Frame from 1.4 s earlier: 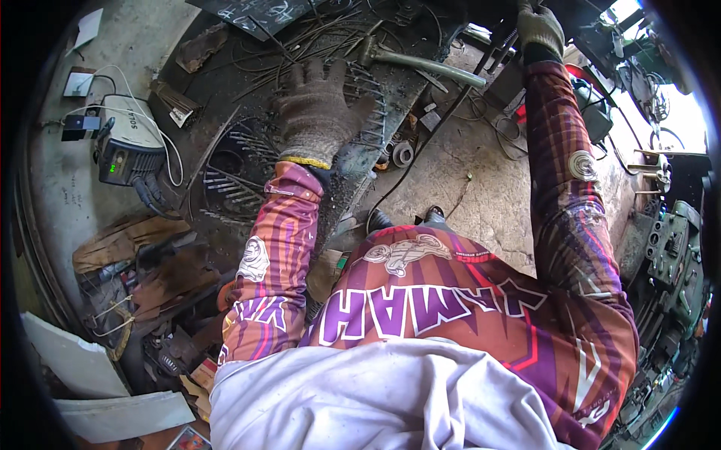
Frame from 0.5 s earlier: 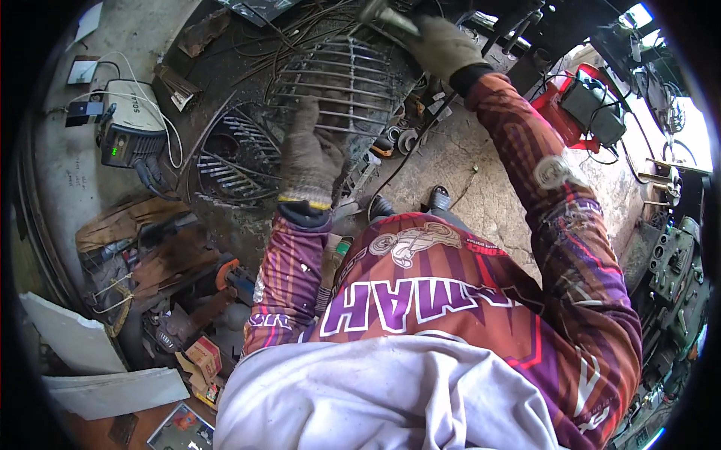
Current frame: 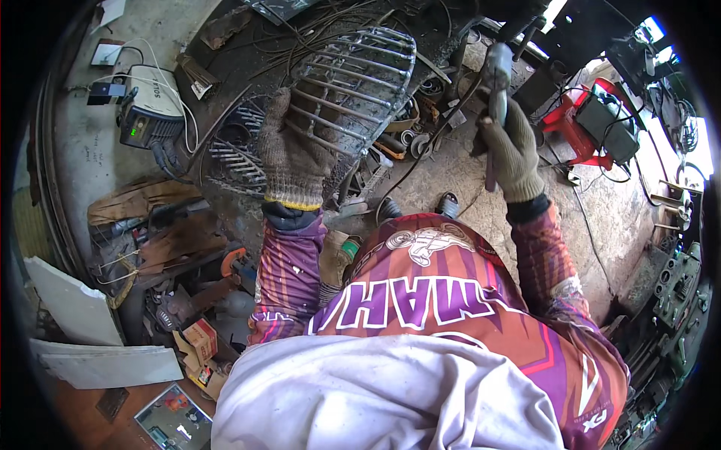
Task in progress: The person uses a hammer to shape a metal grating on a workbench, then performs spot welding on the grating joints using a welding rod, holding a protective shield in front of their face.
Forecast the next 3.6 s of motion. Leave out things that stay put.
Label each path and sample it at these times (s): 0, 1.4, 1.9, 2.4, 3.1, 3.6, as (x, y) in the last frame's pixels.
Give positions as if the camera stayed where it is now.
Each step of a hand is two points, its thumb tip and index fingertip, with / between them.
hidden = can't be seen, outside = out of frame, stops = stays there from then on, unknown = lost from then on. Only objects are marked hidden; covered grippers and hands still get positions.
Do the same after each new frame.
metal-handled hammer: (497, 96) (443, 135) (430, 131) (427, 139) (438, 142) (403, 157)
curved oval metal grating: (351, 92) (360, 101) (352, 104) (350, 107) (343, 105) (351, 105)
right hand: (487, 117)/(484, 99) (436, 164)/(440, 130) (432, 159)/(436, 130) (421, 166)/(420, 136) (432, 163)/(431, 138) (411, 182)/(414, 148)

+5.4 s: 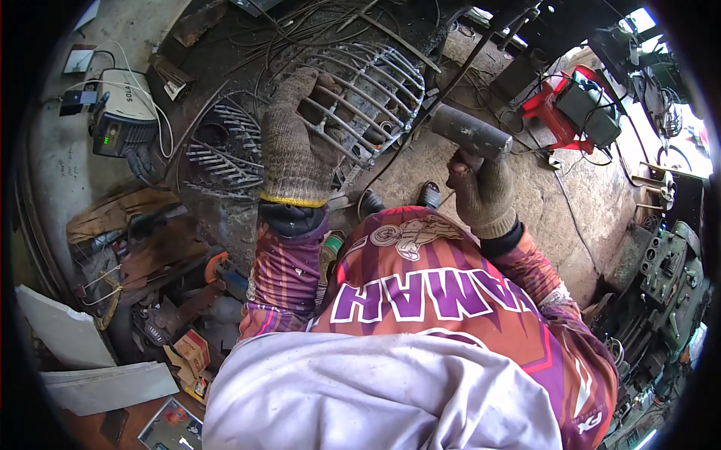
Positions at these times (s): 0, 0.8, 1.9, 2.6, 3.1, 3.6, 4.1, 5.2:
metal-handled hammer: (470, 139) (489, 171) (468, 131) (476, 141) (474, 172) (458, 163) (498, 139) (385, 20)
curved oval metal grating: (358, 96) (355, 93) (353, 85) (337, 73) (356, 88) (360, 93) (358, 79) (333, 90)
left hand: (303, 75)/(312, 78) (301, 71)/(314, 77) (294, 71)/(297, 67) (287, 77)/(289, 71) (306, 74)/(310, 70) (296, 74)/(305, 78) (283, 64)/(295, 62) (289, 84)/(293, 80)
right hand: (452, 164)/(456, 144) (479, 195)/(463, 177) (451, 150)/(452, 128) (462, 162)/(465, 150) (446, 177)/(441, 144) (436, 174)/(434, 142) (471, 162)/(475, 135) (406, 42)/(388, 24)

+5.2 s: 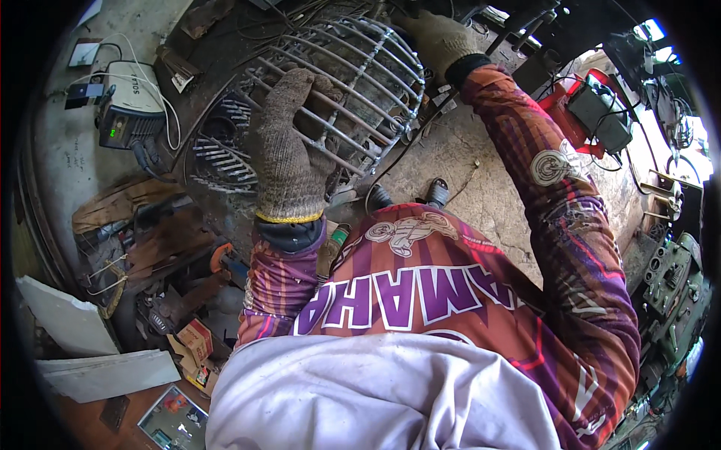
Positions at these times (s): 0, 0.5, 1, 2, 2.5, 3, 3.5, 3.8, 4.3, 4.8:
metal-handled hammer: (397, 16) (406, 31) (395, 26) (452, 147) (501, 156) (442, 143) (453, 45) (405, 24) stops
curved oval metal grating: (340, 90) (348, 83) (367, 95) (359, 88) (345, 85) (357, 76) (341, 72) (325, 77) (320, 79) (341, 82)
welding electrode holder with rod: (530, 20) (530, 20) (530, 20) (530, 20) (530, 20) (530, 20) (530, 20) (530, 20) (530, 20) (541, 9)
left hand: (295, 83)/(300, 78) (313, 67)/(314, 65) (309, 77)/(317, 75) (294, 78)/(297, 72) (276, 68)/(283, 67) (280, 64)/(290, 57) (278, 66)/(286, 59) (284, 76)/(283, 68) (298, 80)/(291, 74) (326, 70)/(324, 69)
right hand: (418, 39)/(399, 20) (433, 58)/(435, 35) (430, 50)/(425, 38) (449, 194)/(447, 156) (471, 186)/(462, 165) (443, 190)/(439, 163) (459, 73)/(453, 67) (419, 40)/(420, 23) (418, 29)/(422, 11) (527, 3)/(533, 7)

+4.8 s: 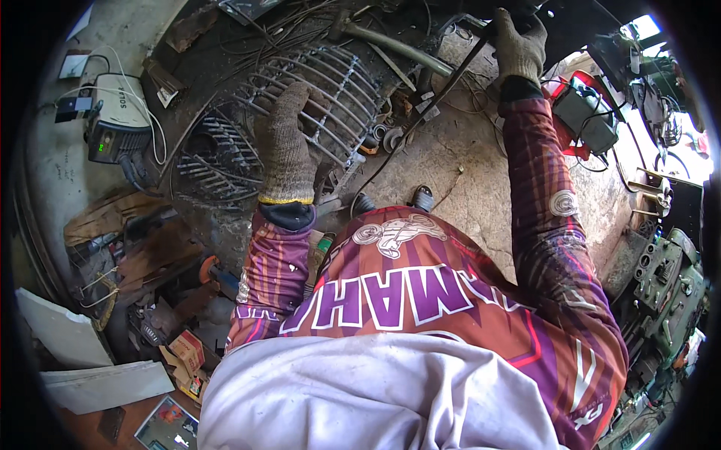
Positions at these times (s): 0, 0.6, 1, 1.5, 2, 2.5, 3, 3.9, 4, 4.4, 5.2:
curved oval metal grating: (315, 101) (310, 102) (301, 104) (303, 107) (305, 104) (305, 105) (304, 104) (327, 104) (327, 104) (329, 98) (326, 98)
welding electrode holder with rod: (518, 17) (518, 24) (524, 3) (526, 2) outside (557, 5) (598, 161) (464, 288) (448, 280) (422, 279) (410, 282)
left hand: (301, 90)/(299, 89) (293, 105)/(294, 96) (289, 123)/(284, 126) (272, 162)/(260, 152) (291, 142)/(285, 133) (302, 142)/(293, 132) (310, 144)/(279, 127) (305, 121)/(321, 82) (309, 120)/(311, 70) (331, 70)/(324, 37) (326, 68)/(318, 38)
right hand: (506, 10)/(512, 14) (490, 15)/(524, 26) (488, 4)/(517, 13) (501, 4)/(528, 13) outside/(520, 9) outside (582, 159)/(583, 150) (445, 288)/(462, 280) (437, 282)/(455, 272) (410, 283)/(426, 266) (399, 286)/(418, 268)

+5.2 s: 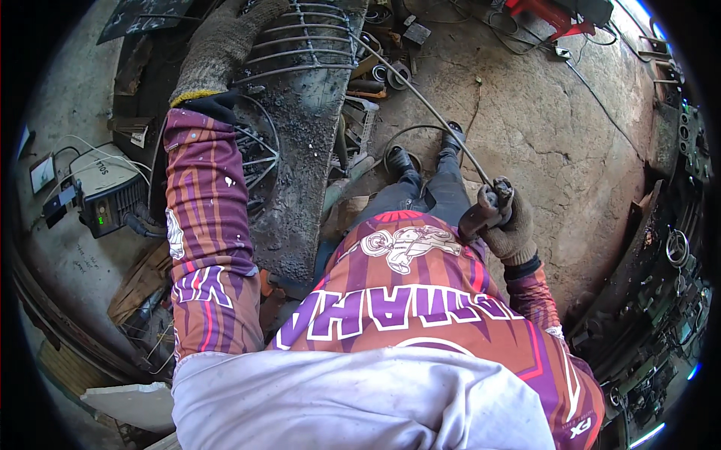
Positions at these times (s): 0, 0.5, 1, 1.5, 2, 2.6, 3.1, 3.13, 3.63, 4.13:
curved oval metal grating: (297, 37) (297, 38) (297, 39) (297, 37) (300, 34) hidden hidden hidden (310, 26) (304, 26)
welding electrode holder with rod: (488, 208) (489, 204) (503, 198) (516, 198) (495, 201) (491, 201) (495, 207) (495, 206) (520, 194) (531, 192)
right hand: (475, 218)/(488, 190) (480, 218)/(487, 196) (486, 215)/(491, 188) (494, 215)/(504, 186) (484, 213)/(490, 188) (480, 210)/(490, 189) (485, 221)/(495, 192) (485, 221)/(495, 192) (501, 214)/(503, 191) (516, 203)/(526, 177)

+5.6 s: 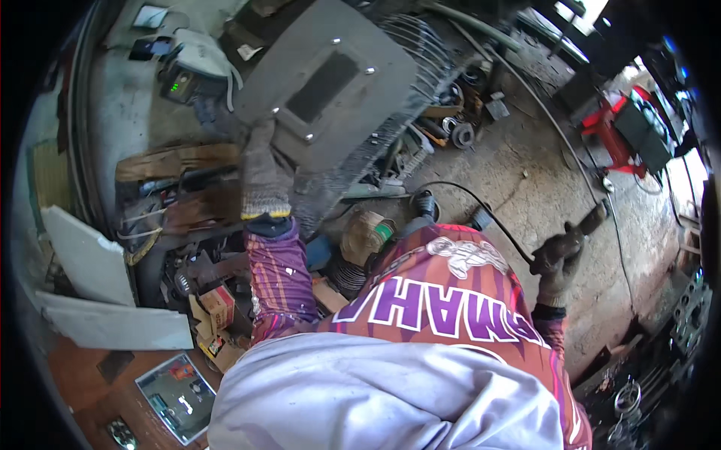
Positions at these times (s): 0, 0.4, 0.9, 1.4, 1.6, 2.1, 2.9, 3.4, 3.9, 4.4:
welding electrode holder with rod: (569, 238) (551, 233) (531, 224) (532, 228) (530, 228) (535, 227) (535, 229) (541, 225) (547, 222) (543, 228)
handheld welding shield: (324, 87) (345, 102) (380, 117) (443, 112) (441, 113) (291, 49) (435, 111) (430, 105) (426, 100) (411, 91)
left hand: (259, 119)/(264, 113) (257, 126)/(272, 115) (277, 115)/(286, 99) (339, 81)/(325, 63) (342, 76)/(323, 61) (218, 75)/(228, 61) (343, 82)/(323, 63) (338, 76)/(322, 58) (345, 75)/(337, 59) (312, 71)/(317, 63)
right hand: (558, 249)/(571, 226) (540, 250)/(550, 231) (520, 242)/(535, 224) stops

